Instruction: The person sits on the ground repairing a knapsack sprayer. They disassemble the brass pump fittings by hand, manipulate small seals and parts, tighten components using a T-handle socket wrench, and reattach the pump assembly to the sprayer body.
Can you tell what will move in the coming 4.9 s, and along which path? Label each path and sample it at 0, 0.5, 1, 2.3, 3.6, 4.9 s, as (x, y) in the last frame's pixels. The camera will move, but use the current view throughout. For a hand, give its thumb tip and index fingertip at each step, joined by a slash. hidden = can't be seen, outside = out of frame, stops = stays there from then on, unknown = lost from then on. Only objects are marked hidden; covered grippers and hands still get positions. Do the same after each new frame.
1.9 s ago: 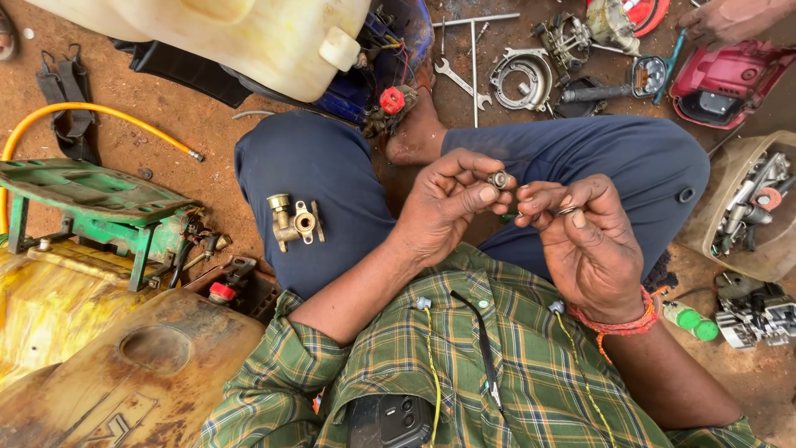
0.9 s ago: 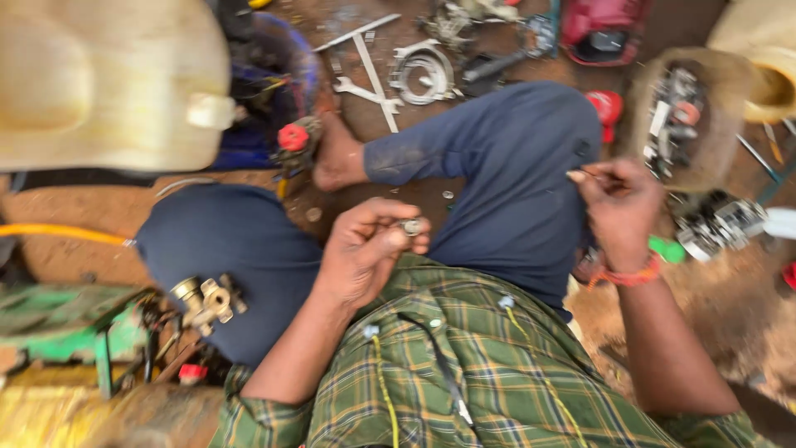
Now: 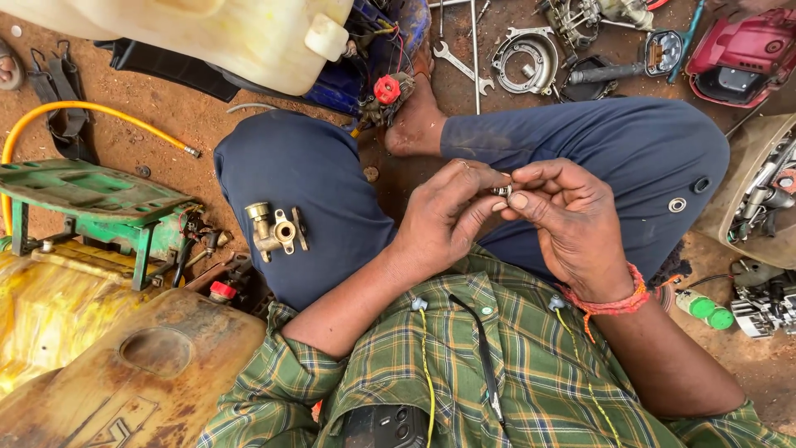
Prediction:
small brass valve insert: (502, 190) (502, 191) (457, 197) (499, 195) (505, 195) (497, 214)
left hand: (503, 202)/(503, 177) (496, 198)/(502, 178) (495, 200)/(503, 183) (493, 205)/(505, 167) (498, 198)/(507, 183) (498, 216)/(505, 202)
right hand: (523, 196)/(520, 176) (519, 197)/(518, 181) (512, 199)/(507, 190) (521, 199)/(519, 194) (517, 200)/(517, 189) (707, 228)/(715, 218)

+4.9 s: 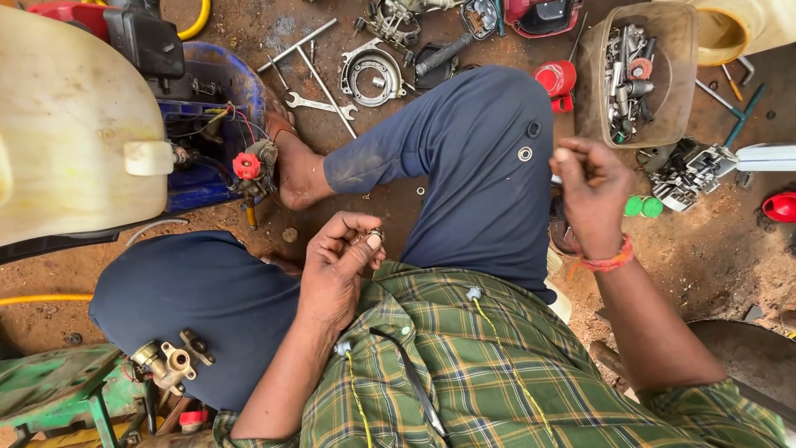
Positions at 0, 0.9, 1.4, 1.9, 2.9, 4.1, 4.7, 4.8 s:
small brass valve insert: (374, 236) (395, 239) (392, 243) (381, 238) (366, 246) hidden (354, 251) (347, 254)
silver metal washer: (525, 153) (397, 236) (392, 240) hidden hidden hidden hidden hidden
black rubber seal: (532, 128) (532, 128) (532, 128) (485, 162) (386, 232) hidden (376, 229) (370, 231)
left hand: (376, 238)/(376, 222) (393, 248)/(400, 235) (395, 248)/(400, 235) (374, 233)/(387, 234) (355, 232)/(377, 250) (360, 246)/(361, 242) (368, 263)/(341, 251) (364, 268)/(333, 252)
right hand: (556, 155)/(557, 144) (411, 254)/(404, 244) (423, 240)/(414, 230) (525, 134)/(533, 128) (366, 249)/(374, 239) (367, 225)/(374, 219) (364, 241)/(350, 228) (363, 244)/(349, 229)

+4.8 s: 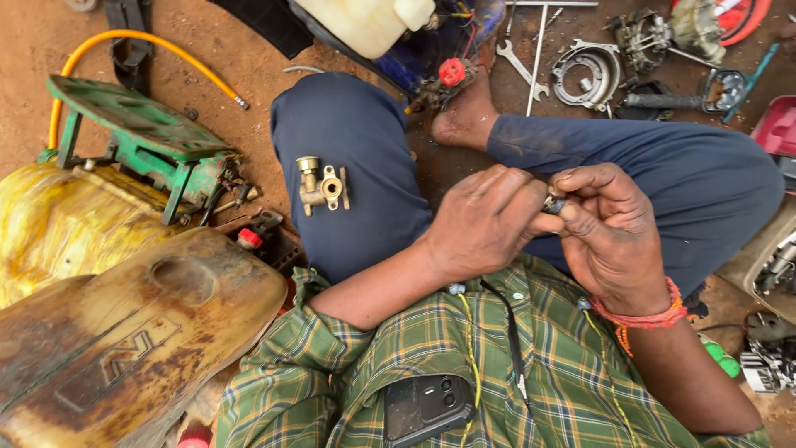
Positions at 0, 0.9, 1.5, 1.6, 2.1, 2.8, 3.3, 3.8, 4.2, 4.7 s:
brass elbow pump fitting: (322, 187) (322, 187) (322, 187) (322, 187) (322, 187) (322, 187) (339, 180) (346, 183) (346, 187) (276, 203)
small brass valve insert: (551, 204) (537, 203) (535, 202) (542, 199) (538, 227) (380, 188) (351, 187) (364, 195) (363, 195) (294, 202)
black rubber seal: (555, 203) (539, 196) (547, 198) (548, 198) hidden hidden (334, 195) (349, 201) (316, 203) (268, 207)
left hand: (561, 227)/(548, 193) (536, 218)/(538, 199) (539, 222)/(527, 202) (529, 217)/(509, 182) (540, 241)/(564, 256) (382, 230)/(287, 160) (374, 208)/(320, 154) (369, 211)/(326, 163) (364, 207)/(328, 170) (295, 206)/(270, 201)
right hand: (570, 207)/(570, 186) (562, 200)/(563, 178) (530, 211)/(533, 182) (539, 216)/(544, 184) (533, 242)/(533, 210) (397, 198)/(376, 179) (357, 198)/(356, 180) (383, 192)/(364, 167) (386, 194)/(371, 183) (474, 109)/(474, 90)

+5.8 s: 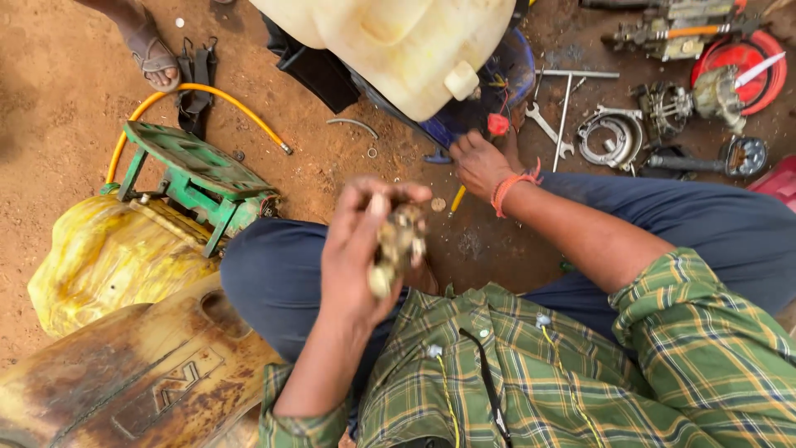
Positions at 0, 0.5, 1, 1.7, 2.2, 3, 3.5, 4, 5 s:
brass elbow pump fitting: (398, 243) (405, 197) (452, 186) (455, 189) (460, 184) (457, 179) (455, 166) (470, 164) (464, 159)
pump valve assembly with red knob and short yellow hose: (486, 143) (484, 171) (480, 161) (475, 177) (469, 164) (463, 161) (465, 156) (486, 150) (473, 148)
steel T-handle socket wrench: (563, 115) (563, 115) (563, 115) (563, 115) (563, 115) (563, 115) (563, 115) (563, 115) (576, 100)
left hand: (381, 205)/(391, 203) (389, 164)/(418, 172) (431, 150)/(465, 170) (442, 145)/(470, 155) (463, 162)/(458, 166) (452, 153)/(455, 160) (445, 151)/(451, 157) (459, 156)/(455, 157) (451, 157)/(450, 157)
right hand: (465, 168)/(471, 158) (497, 190)/(477, 182) (485, 176)/(478, 158) (486, 184)/(466, 170) (494, 179)/(493, 164) (476, 174)/(477, 168) (481, 178)/(479, 170) (490, 174)/(494, 173) (591, 73)/(606, 63)

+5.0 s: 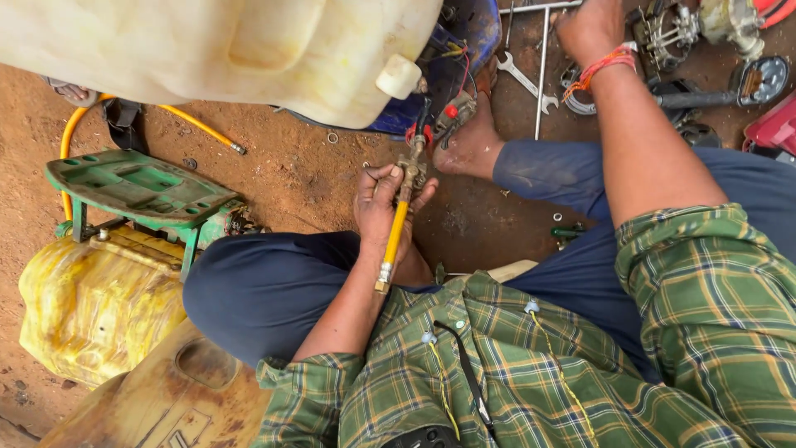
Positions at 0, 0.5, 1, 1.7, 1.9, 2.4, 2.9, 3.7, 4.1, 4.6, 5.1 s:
brass elbow pump fitting: (403, 184) (397, 189) (404, 187) (414, 185) (414, 186) (413, 181) (409, 180) (407, 179) (408, 179) (404, 178) (426, 192)
pump valve assembly with red knob and short yellow hose: (412, 168) (415, 172) (416, 175) (423, 175) (424, 175) (422, 171) (420, 171) (419, 170) (420, 171) (416, 166) (431, 188)
steel T-handle socket wrench: (544, 60) (592, 61) (578, 69) (547, 87) (535, 97) (508, 101) (484, 96) (479, 100) (463, 98) (477, 128) (487, 132)
left hand: (395, 175)/(394, 173) (369, 166)/(394, 168) (383, 162)/(401, 166) (398, 163)/(409, 165) (398, 162)/(410, 165) (395, 161)/(409, 165) (389, 159)/(406, 161) (389, 159)/(407, 160) (393, 160)/(408, 159) (391, 161)/(403, 158) (404, 164)/(422, 167)
right hand: (557, 24)/(575, 8) (608, 5)/outside unknown

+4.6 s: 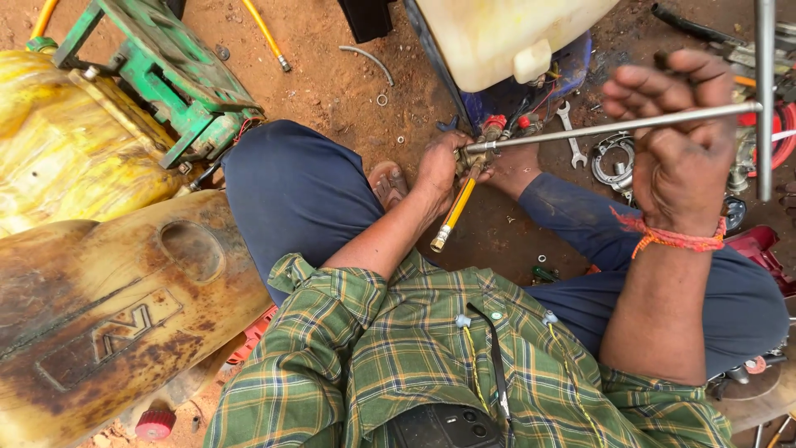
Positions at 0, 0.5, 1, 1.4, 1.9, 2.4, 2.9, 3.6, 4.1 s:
brass elbow pump fitting: (463, 159) (468, 182) (455, 167) hidden hidden hidden hidden (455, 171) (459, 168)
pump valve assembly with red knob and short yellow hose: (480, 153) (475, 181) (472, 151) (475, 155) (474, 159) (473, 152) (473, 155) (471, 157) (477, 151)
steel T-handle socket wrench: (634, 124) (594, 143) (653, 154) (648, 155) (635, 152) (646, 139) (644, 135) (646, 128) (646, 125)
left hand: (461, 138)/(470, 141) (462, 148)/(475, 159) (472, 142)/(465, 146) (470, 143)/(464, 148) (471, 145)/(463, 152) (469, 141)/(463, 147) (468, 141)/(462, 149) (473, 135)/(468, 143) (474, 133)/(468, 145)
right hand: (642, 106)/(684, 61) (638, 135)/(649, 122) (707, 132)/(725, 132) (691, 142)/(709, 137) (692, 129)/(687, 129) (689, 122)/(684, 113) (680, 124)/(689, 100) (662, 115)/(660, 115) (648, 115)/(645, 110)

